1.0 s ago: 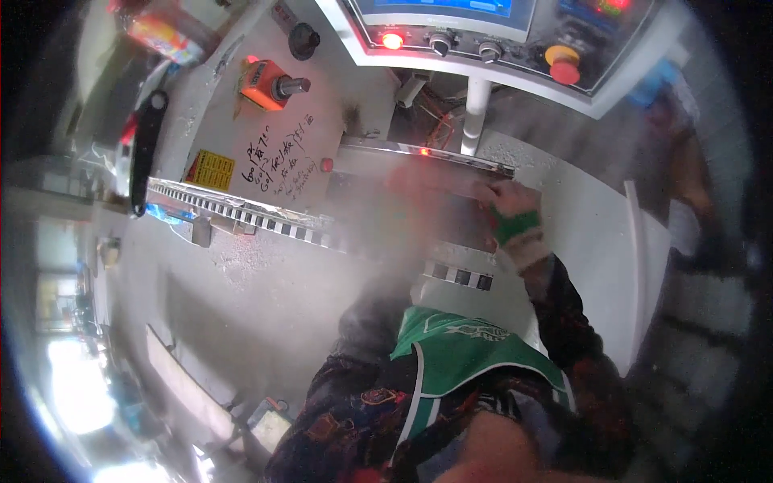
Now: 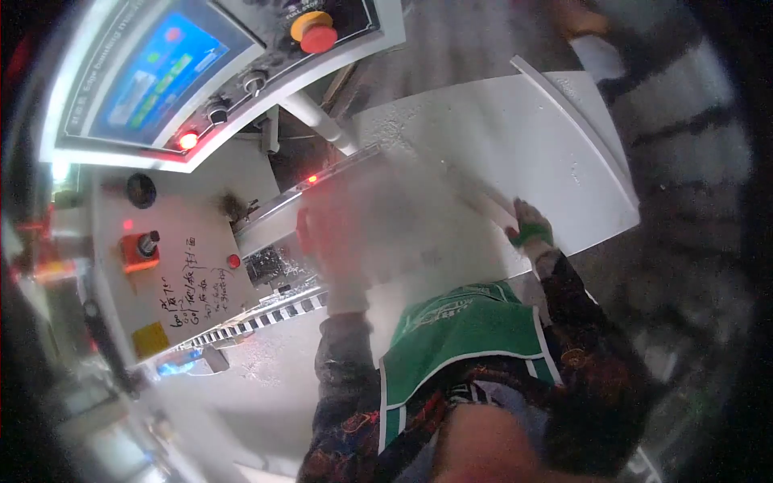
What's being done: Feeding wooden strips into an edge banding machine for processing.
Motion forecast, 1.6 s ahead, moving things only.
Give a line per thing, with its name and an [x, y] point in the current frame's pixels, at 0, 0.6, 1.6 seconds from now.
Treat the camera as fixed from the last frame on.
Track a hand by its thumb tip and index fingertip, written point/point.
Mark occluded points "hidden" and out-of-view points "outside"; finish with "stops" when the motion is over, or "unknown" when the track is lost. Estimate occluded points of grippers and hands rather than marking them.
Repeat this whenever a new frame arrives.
white wooden strip: [263, 229] [246, 242] hidden
white wooden strip: [510, 221] [522, 227] [479, 250]
left hand: [341, 215]/[329, 207] [267, 230]/[272, 227] [338, 341]/[332, 322]
right hand: [508, 229]/[518, 200] [521, 233]/[529, 209] [449, 236]/[445, 222]

